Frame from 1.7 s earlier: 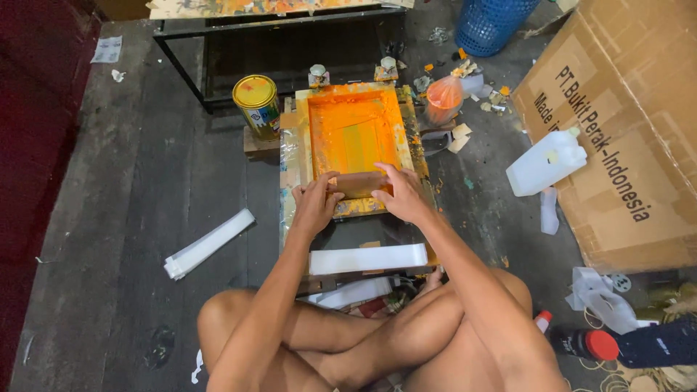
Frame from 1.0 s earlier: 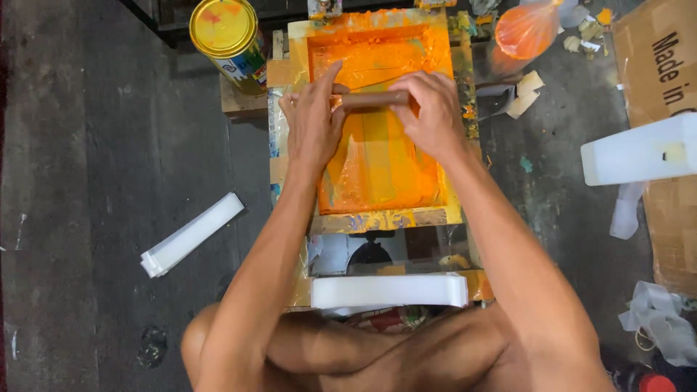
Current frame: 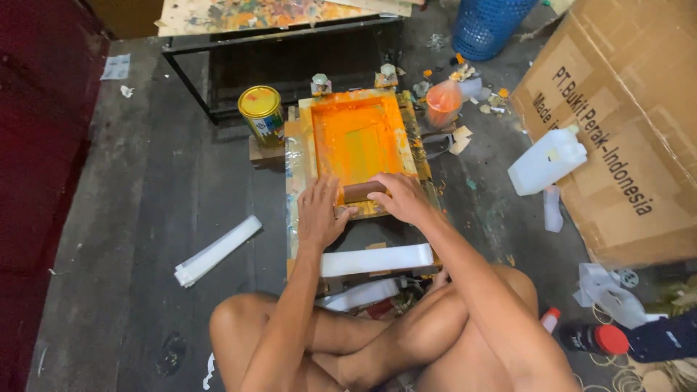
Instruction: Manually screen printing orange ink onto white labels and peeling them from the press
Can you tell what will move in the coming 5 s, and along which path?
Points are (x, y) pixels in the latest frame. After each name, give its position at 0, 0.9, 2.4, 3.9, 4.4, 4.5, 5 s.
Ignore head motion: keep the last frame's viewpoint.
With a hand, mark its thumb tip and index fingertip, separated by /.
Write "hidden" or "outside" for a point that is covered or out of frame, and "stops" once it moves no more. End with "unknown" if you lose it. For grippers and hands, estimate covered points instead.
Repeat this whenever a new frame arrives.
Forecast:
brown wooden squeegee: (364, 192) (407, 165) (401, 170) stops
wooden printing screen with orange ink: (357, 147) (354, 152) (359, 118) (351, 150) stops
translucent white label strip: hidden hidden (355, 208) (220, 234) (221, 244) (223, 244) (228, 246)
left hand: (358, 209)/(336, 180) (355, 208)/(322, 176) (304, 157)/(266, 123) (208, 259)/(217, 260) (193, 264)/(180, 258) (195, 267)/(180, 260) (216, 275)/(203, 258)
right hand: (372, 193)/(372, 186) (402, 180)/(422, 157) (380, 223)/(371, 217) (210, 227)/(218, 219) (245, 223)/(249, 210) (245, 228)/(253, 213) (259, 230)/(246, 221)

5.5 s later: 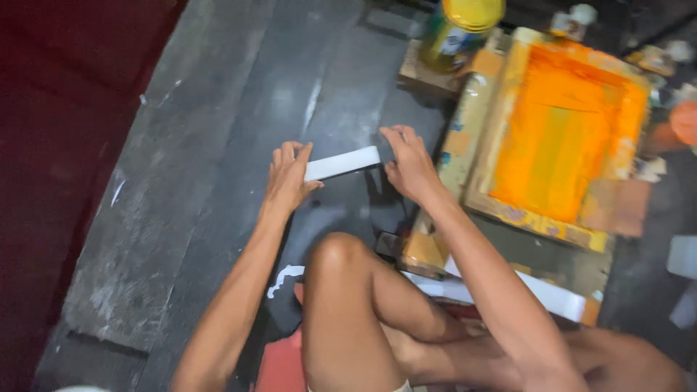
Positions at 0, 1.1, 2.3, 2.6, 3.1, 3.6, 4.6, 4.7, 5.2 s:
wooden printing screen with orange ink: (561, 139) (561, 139) (561, 139) (561, 139) (561, 139) (561, 139) (634, 126) (638, 125) (650, 134)
translucent white label strip: hidden hidden (577, 291) (567, 274) (577, 275) (587, 286) (554, 195) stops
left hand: (319, 189)/(309, 147) (483, 292)/(495, 276) (530, 283)/(528, 287) (514, 239)/(512, 234) (517, 236)/(511, 235) (453, 211)/(443, 184) (552, 149)/(541, 122) stops
right hand: (391, 166)/(383, 129) (528, 306)/(530, 286) (616, 302)/(611, 286) (628, 303)/(620, 286) (644, 309)/(636, 294) (648, 323)/(628, 304) (515, 253)/(522, 227) (513, 256)/(524, 230) (513, 256)/(520, 233)

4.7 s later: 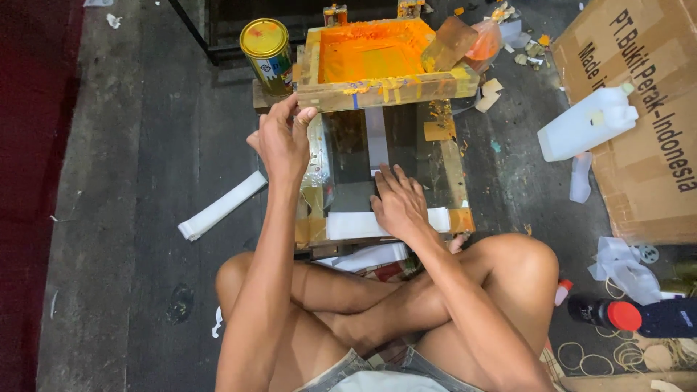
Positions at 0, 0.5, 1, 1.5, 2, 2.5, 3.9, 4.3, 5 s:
wooden printing screen with orange ink: (381, 63) (379, 65) (378, 73) (373, 112) stops
left hand: (315, 107)/(301, 94) (313, 106)/(299, 92) (317, 123)/(303, 112) (326, 191)/(314, 175) (348, 249)/(361, 219) (343, 229)/(343, 223) (345, 221)/(338, 202) (330, 209)/(335, 198) (336, 210)/(343, 200)
right hand: (374, 198)/(378, 175) (376, 198)/(379, 178) (400, 196)/(395, 179) (413, 225)/(409, 202) (422, 241)/(407, 219) (423, 224)/(420, 215) (438, 219)/(437, 188) (446, 218)/(445, 206) (448, 218)/(445, 207)

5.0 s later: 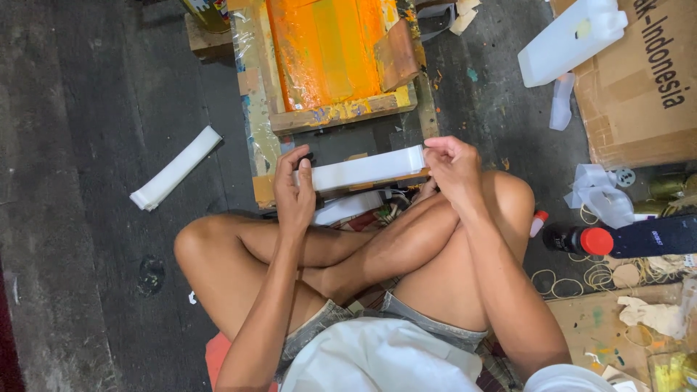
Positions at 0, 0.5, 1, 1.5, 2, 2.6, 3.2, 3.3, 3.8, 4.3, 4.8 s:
brown wooden squeegee: (397, 56) (397, 56) (382, 21) outside (320, 60) (320, 18) (322, 40) (324, 51) (331, 59) outside (325, 68)
left hand: (302, 159)/(309, 147) (286, 151)/(294, 138) (293, 57)/(295, 49) (280, 15)/(277, 16) (282, 52)/(261, 45) (282, 43)/(265, 44) (278, 31)/(262, 36) (282, 42)/(263, 45) (284, 55)/(269, 57) (276, 34)/(268, 41) (280, 48)/(264, 53)
right hand: (429, 157)/(426, 145) (433, 145)/(430, 135) (388, 50)/(406, 53) (338, 22)/(330, 10) (346, 81)/(339, 71) (343, 52)/(340, 21) (343, 64)/(343, 45) (346, 74)/(346, 55) (351, 78)/(352, 54) (341, 22)/(346, 1) (345, 85)/(349, 69)

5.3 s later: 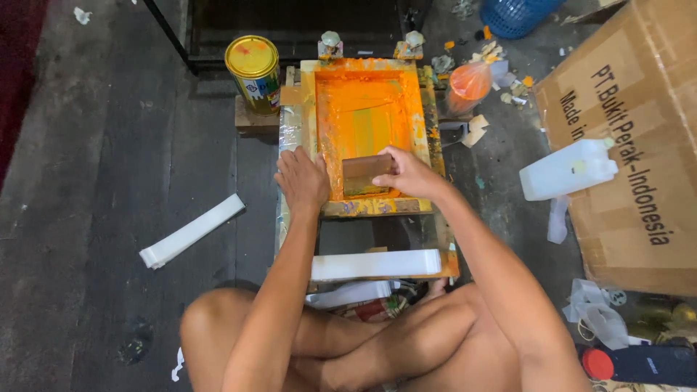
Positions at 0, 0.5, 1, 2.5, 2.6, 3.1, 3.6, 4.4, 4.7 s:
brown wooden squeegee: (368, 175) (369, 141) (374, 187) (374, 175) (374, 184) (377, 184) (377, 135) (379, 196) (378, 194)
left hand: (319, 152)/(305, 152) (318, 136)/(305, 137) (317, 157)/(303, 154) (318, 148)/(307, 148) (321, 160)/(305, 158) (321, 168)/(307, 169) (321, 138)/(308, 139) (324, 168)/(308, 169) (323, 170)/(313, 177)
right hand: (377, 183)/(374, 165) (371, 150)/(376, 135) (380, 194)/(383, 182) (380, 182)/(384, 168) (381, 191)/(383, 177) (384, 195)/(382, 179) (380, 145)/(383, 130) (385, 205)/(386, 192) (383, 203)/(384, 189)

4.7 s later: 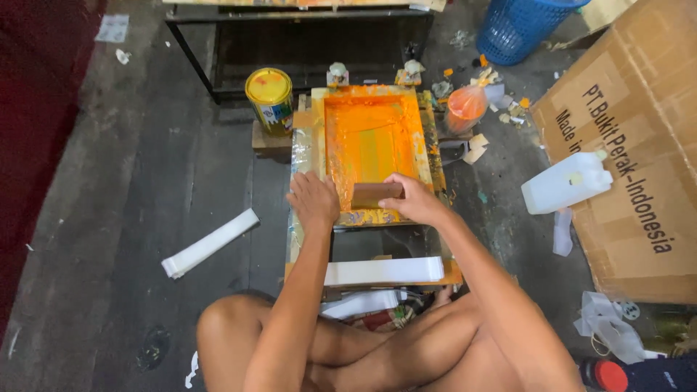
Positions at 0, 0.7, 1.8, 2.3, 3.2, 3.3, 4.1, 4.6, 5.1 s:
brown wooden squeegee: (377, 195) (373, 155) (379, 185) (378, 156) (380, 195) (380, 189) (378, 174) (386, 201) (379, 174)
left hand: (327, 175)/(318, 181) (325, 146)/(316, 150) (329, 170)/(319, 175) (326, 146)/(319, 149) (328, 176)/(316, 176) (328, 169)/(318, 170) (328, 153)/(316, 151) (331, 183)/(317, 181) (330, 165)/(321, 169)
right hand: (382, 203)/(383, 190) (376, 161)/(379, 147) (384, 198)/(386, 180) (379, 164)/(381, 151) (385, 205)/(386, 187) (386, 201)/(387, 183) (382, 178)/(383, 165) (392, 210)/(391, 195) (385, 185)/(385, 164)

